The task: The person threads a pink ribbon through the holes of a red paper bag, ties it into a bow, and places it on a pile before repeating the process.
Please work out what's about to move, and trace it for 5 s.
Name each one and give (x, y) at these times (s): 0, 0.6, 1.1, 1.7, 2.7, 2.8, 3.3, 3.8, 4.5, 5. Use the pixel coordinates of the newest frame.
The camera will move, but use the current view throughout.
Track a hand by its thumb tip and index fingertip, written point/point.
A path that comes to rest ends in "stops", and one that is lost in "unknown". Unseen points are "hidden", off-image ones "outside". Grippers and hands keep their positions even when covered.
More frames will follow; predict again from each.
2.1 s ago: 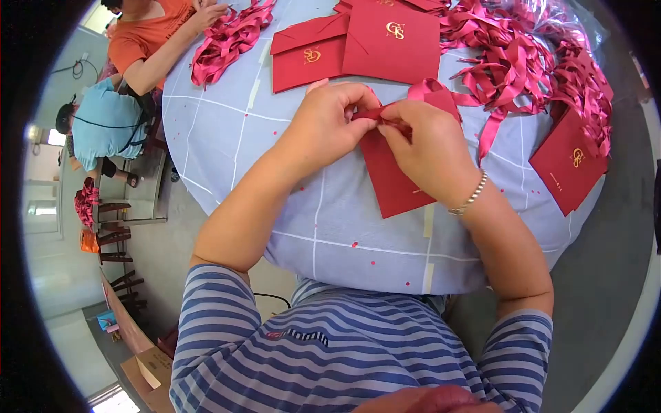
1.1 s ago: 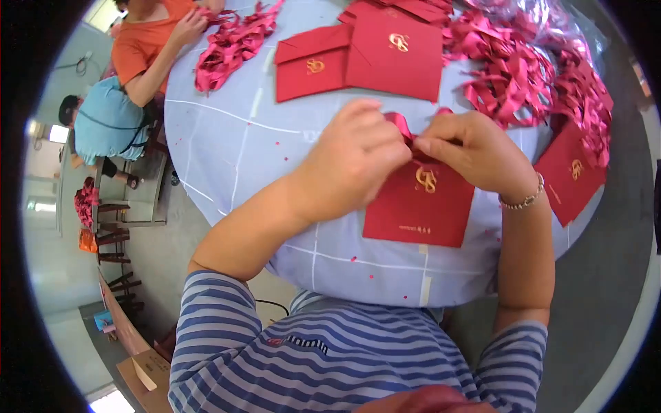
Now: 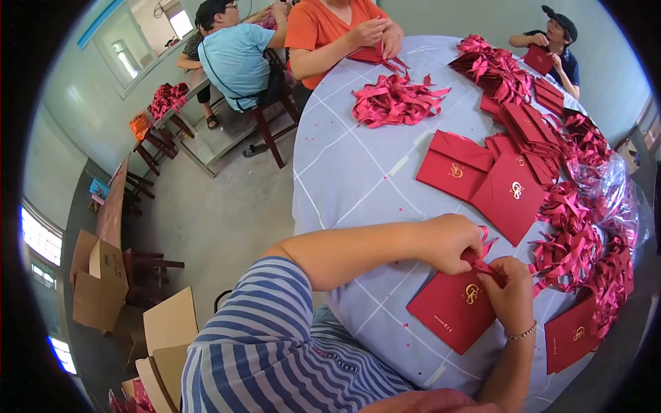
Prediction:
red paper bag with gold logo: (459, 304) (459, 298) (460, 288) (459, 289) (459, 289) (460, 288) (470, 290) (464, 294) (458, 293) (459, 297)
pink satin ribbon: (483, 264) (491, 260) (510, 256) (508, 259) (515, 280) (518, 275) (516, 275) (477, 292) (476, 290) (462, 284)
left hand: (465, 267)/(470, 260) (468, 267)/(470, 254) (460, 254)/(460, 245) (457, 259)/(459, 246) (488, 252)/(479, 255) (491, 251)/(483, 255) (483, 278)/(490, 271) (483, 273)/(471, 263) (480, 267)/(479, 258) (480, 265)/(480, 262)
right hand: (487, 278)/(495, 264) (512, 267)/(512, 259) (551, 265)/(557, 255) (563, 260)/(556, 241) (557, 269)/(555, 252) (566, 264)/(564, 252) (570, 262)/(566, 254) (497, 279)/(493, 277) (496, 273)/(498, 272) (492, 270)/(496, 272)

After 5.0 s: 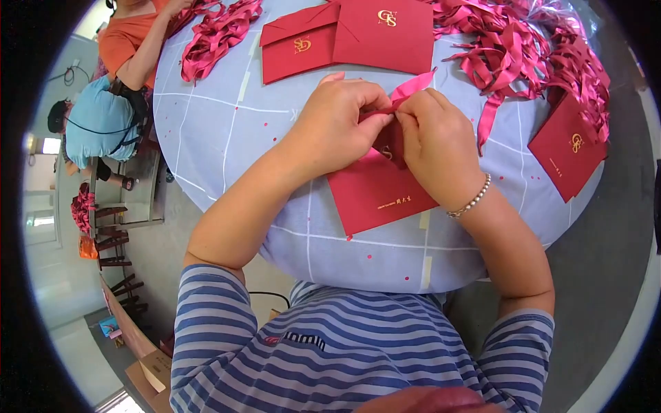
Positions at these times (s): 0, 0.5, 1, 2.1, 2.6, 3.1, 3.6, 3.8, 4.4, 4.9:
red paper bag with gold logo: (384, 173) (386, 166) (389, 170) (405, 180) (403, 184) (419, 195) (406, 193) (410, 146) (570, 148) (558, 150)
pink satin ribbon: (376, 156) (403, 153) (414, 153) (430, 134) (425, 155) (462, 146) (443, 98) (423, 65) (588, 117) (587, 123)
left hand: (384, 120)/(382, 117) (385, 117)/(376, 108) (388, 135)/(384, 124) (398, 155)/(397, 140) (401, 157)/(402, 143) (413, 177)/(426, 166) (411, 160)/(408, 152) (385, 96)/(383, 95) (391, 116)/(402, 96) (399, 127)/(407, 111)
right hand: (404, 117)/(411, 115) (415, 118)/(427, 118) (435, 96)/(450, 91) (467, 52)/(456, 70) (435, 71)/(452, 117) (421, 78)/(409, 106) (442, 54)/(438, 72) (449, 82)/(468, 105) (615, 154)/(609, 150) (577, 158)/(604, 154)

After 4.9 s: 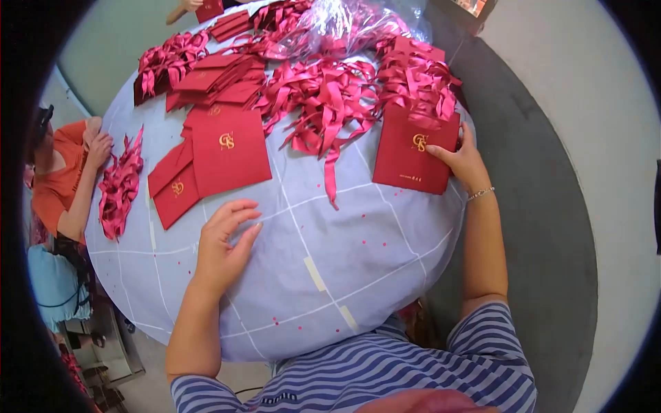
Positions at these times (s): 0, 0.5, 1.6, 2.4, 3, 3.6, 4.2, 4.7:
red paper bag with gold logo: (416, 150) (424, 118) (417, 102) stops
pink satin ribbon: (424, 112) (432, 87) (405, 68) hidden hidden hidden hidden hidden
red paper bag with gold logo: (230, 152) (230, 152) (230, 152) (246, 202) (282, 236) stops
left hand: (256, 230)/(255, 216) (255, 229)/(257, 218) (241, 222)/(242, 212) (222, 207)/(197, 186) (251, 230)/(235, 208) (252, 231)/(240, 214) stops
right hand: (428, 148)/(458, 121) (433, 109)/(436, 105) (366, 99)/(365, 81) (253, 187)/(237, 146) (259, 206)/(255, 196) (255, 210)/(254, 204) stops

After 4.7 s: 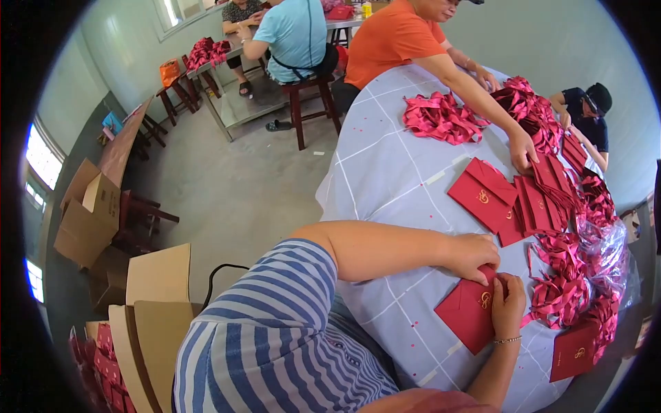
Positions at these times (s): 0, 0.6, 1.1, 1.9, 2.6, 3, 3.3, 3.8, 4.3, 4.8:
right hand: (498, 282)/(501, 278) (499, 281)/(501, 278) (507, 278)/(510, 275) (510, 243)/(496, 244) (516, 241)/(504, 239) (522, 240)/(511, 235) (512, 241)/(502, 237) (508, 241)/(497, 239) (517, 241)/(507, 238) (513, 242)/(509, 241)

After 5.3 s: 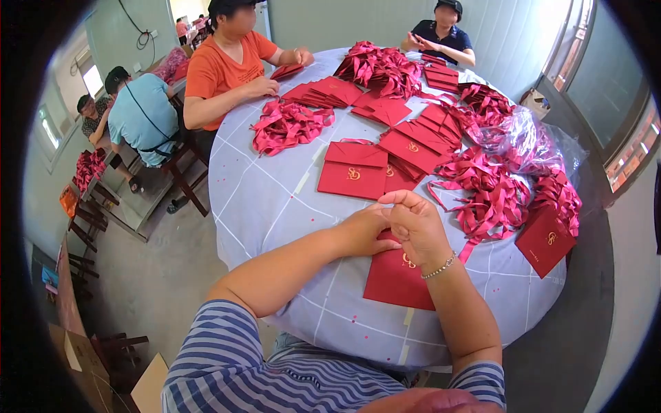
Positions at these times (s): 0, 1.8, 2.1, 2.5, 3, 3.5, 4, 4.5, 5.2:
right hand: (386, 212)/(381, 198) (383, 206)/(380, 203) (382, 206)/(379, 203) (383, 206)/(379, 204) (382, 207)/(378, 204) (384, 203)/(380, 205) (468, 164)/(455, 175) (487, 162)/(477, 153) (528, 169)/(524, 171)

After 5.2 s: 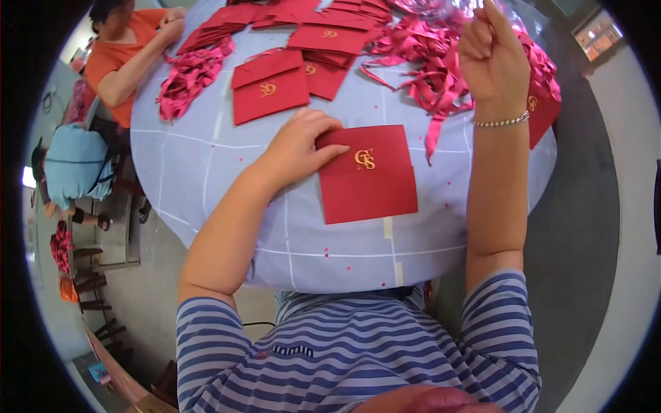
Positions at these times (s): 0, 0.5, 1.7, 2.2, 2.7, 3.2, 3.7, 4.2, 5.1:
red paper bag with gold logo: (367, 173) (367, 173) (369, 170) (364, 166) (369, 171) (375, 183) (380, 173) (386, 174) (362, 176)
pink satin ribbon: (433, 134) (433, 131) (376, 126) (359, 134) (354, 133) (359, 136) (363, 140) (360, 141) (375, 151)
left hand: (343, 151)/(339, 132) (341, 149)/(337, 130) (340, 150)/(339, 127) (331, 141)/(330, 124) (337, 149)/(338, 132) (343, 155)/(345, 140) (345, 152)/(344, 135) (350, 155)/(358, 138) (329, 140)/(327, 137)
right hand: (486, 13)/(479, 16) (440, 146)/(426, 135) (362, 131)/(362, 125) (354, 137)/(355, 133) (353, 133)/(355, 134) (360, 139)/(362, 139) (368, 144)/(370, 143) (371, 138)/(374, 135) (407, 82)/(413, 90)

